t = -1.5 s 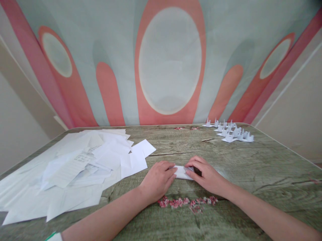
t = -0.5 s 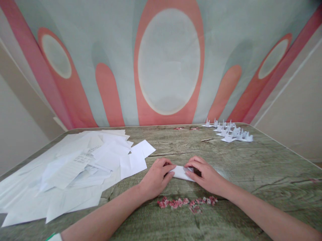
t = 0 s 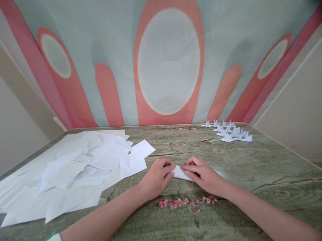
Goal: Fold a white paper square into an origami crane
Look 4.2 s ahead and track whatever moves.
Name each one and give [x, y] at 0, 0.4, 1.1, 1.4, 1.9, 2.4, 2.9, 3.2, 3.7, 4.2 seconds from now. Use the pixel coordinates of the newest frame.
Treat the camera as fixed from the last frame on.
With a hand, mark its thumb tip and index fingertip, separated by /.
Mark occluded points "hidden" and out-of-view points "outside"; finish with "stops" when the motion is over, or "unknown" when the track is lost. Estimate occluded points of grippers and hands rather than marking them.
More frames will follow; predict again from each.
left hand: [173, 174]/[178, 169] [176, 179]/[181, 174] [175, 179]/[181, 175] [175, 179]/[180, 175] [178, 183]/[180, 176] [180, 191]/[181, 176] [179, 196]/[180, 176] [181, 202]/[184, 179] [177, 198]/[176, 179] [173, 198]/[170, 180]
right hand: [187, 173]/[181, 170] [187, 173]/[181, 171] [186, 177]/[181, 169] [185, 183]/[180, 174] [184, 186]/[181, 177] [183, 195]/[181, 175] [189, 198]/[195, 180] [192, 192]/[190, 179] [195, 190]/[188, 179] [200, 188]/[199, 191]

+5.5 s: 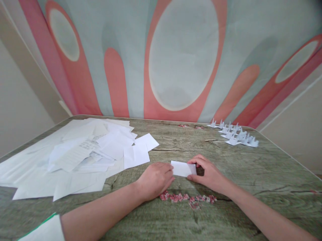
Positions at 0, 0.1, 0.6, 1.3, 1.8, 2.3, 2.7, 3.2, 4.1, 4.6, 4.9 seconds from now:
left hand: [174, 179]/[174, 175] [174, 177]/[174, 169] [175, 177]/[178, 163] [173, 174]/[179, 171] [175, 176]/[177, 177] [175, 183]/[176, 180] [173, 183]/[178, 181] [178, 189]/[179, 182] [175, 170]/[178, 161] [189, 204]/[185, 174] [189, 204]/[186, 175]
right hand: [190, 176]/[189, 166] [189, 176]/[189, 165] [190, 177]/[188, 165] [188, 190]/[184, 175] [191, 183]/[184, 176] [194, 172]/[188, 173] [198, 172]/[189, 175] [196, 177]/[188, 178] [190, 165]/[191, 172] [190, 167]/[190, 171] [190, 168]/[188, 162]

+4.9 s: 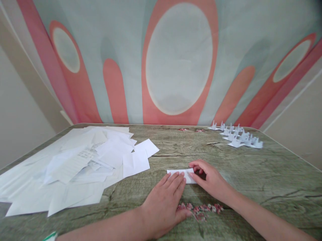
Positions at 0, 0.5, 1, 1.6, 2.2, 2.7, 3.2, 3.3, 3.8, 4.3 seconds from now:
left hand: [193, 216]/[188, 182] [188, 205]/[188, 183] [174, 197]/[184, 184] [175, 197]/[184, 183] [175, 183]/[181, 177] [175, 182]/[181, 175] [175, 181]/[182, 175] [175, 181]/[182, 176] [176, 183]/[181, 176] [178, 184]/[178, 177]
right hand: [193, 174]/[190, 168] [191, 179]/[188, 173] [191, 184]/[188, 175] [191, 187]/[188, 175] [190, 179]/[185, 170] [190, 177]/[186, 168] [190, 178]/[185, 165] [188, 182]/[183, 168] [186, 184]/[181, 171] [185, 190]/[179, 176]

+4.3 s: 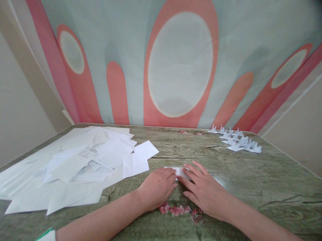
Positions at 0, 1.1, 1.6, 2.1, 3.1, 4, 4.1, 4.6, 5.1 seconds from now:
white origami paper square: [178, 173] [179, 174] [177, 174] [177, 174] [177, 175] [180, 178] [182, 173] [186, 160] [185, 165]
left hand: [177, 186]/[178, 179] [176, 194]/[180, 181] [177, 195]/[181, 182] [169, 194]/[167, 183] [167, 194]/[165, 184] [166, 183]/[169, 175] [165, 177]/[168, 165] [183, 157]/[181, 161] [181, 158]/[182, 160]
right hand: [183, 193]/[178, 178] [190, 194]/[190, 182] [191, 189]/[182, 182] [194, 189]/[184, 182] [199, 189]/[189, 184] [179, 186]/[179, 172] [179, 178]/[183, 176] [187, 157]/[187, 169] [192, 158]/[194, 158]

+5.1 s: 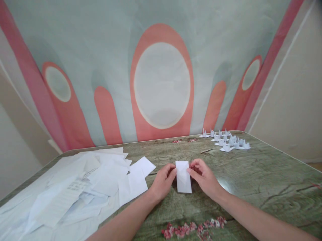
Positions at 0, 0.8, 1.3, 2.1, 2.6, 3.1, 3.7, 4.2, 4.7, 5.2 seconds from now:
left hand: [178, 170]/[179, 172] [180, 174]/[179, 163] [180, 171]/[179, 163] [182, 177]/[182, 168] [180, 173]/[180, 169] [181, 175]/[180, 166] [182, 176]/[182, 167] [183, 180]/[183, 169] [183, 183]/[184, 169] [183, 184]/[185, 169]
right hand: [188, 169]/[191, 167] [189, 169]/[189, 164] [187, 173]/[187, 166] [187, 174]/[186, 169] [187, 173]/[186, 166] [186, 173]/[187, 167] [187, 176]/[184, 171] [187, 176]/[182, 173] [187, 180]/[179, 176] [187, 180]/[179, 177]

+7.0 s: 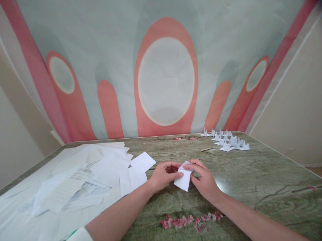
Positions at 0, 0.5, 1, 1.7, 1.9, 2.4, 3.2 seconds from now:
right hand: [190, 173]/[183, 169] [188, 174]/[183, 170] [188, 173]/[183, 172] [189, 171]/[188, 167] [190, 171]/[188, 166] [190, 171]/[186, 169] [189, 171]/[188, 175]

